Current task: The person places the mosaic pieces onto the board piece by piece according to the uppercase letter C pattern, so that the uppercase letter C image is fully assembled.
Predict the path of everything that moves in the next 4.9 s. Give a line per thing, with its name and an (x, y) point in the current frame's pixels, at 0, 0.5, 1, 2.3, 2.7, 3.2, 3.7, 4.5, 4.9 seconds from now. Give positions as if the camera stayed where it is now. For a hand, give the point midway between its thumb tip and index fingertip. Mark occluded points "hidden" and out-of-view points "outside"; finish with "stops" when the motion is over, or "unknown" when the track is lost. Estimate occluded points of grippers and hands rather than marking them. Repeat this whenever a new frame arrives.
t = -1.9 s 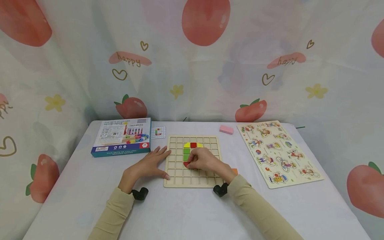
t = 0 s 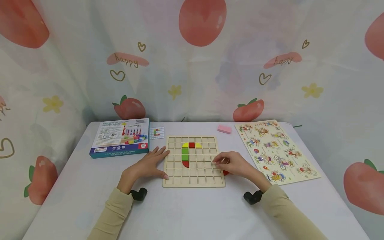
orange square mosaic piece: (233, 171) (233, 171) (232, 170) (209, 161) (201, 161) (195, 163) stops
right hand: (222, 164) (236, 166) (237, 168) (216, 159) (208, 161) (202, 163) (200, 164) (209, 162) (219, 161)

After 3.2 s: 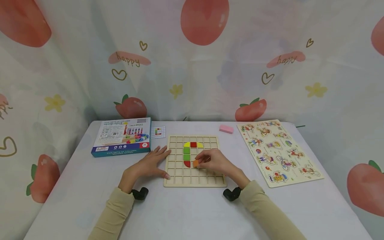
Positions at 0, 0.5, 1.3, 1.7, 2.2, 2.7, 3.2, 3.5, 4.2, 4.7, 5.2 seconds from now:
red quarter-circle mosaic piece: (227, 173) (227, 173) (227, 173) (227, 173) (227, 173) (227, 171) (228, 168) (227, 166) (226, 158) (218, 160) (208, 162)
right hand: (204, 163) (202, 164) (210, 162) (221, 161) (232, 163) (233, 170) (233, 169) (232, 167) (230, 159) (224, 157) (216, 160)

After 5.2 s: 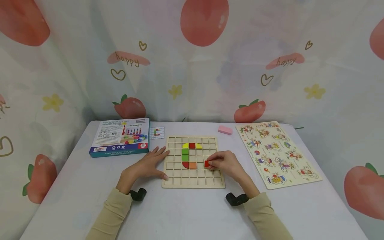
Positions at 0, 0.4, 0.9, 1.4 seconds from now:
right hand: (215, 161) (211, 162) (208, 163) (206, 164)

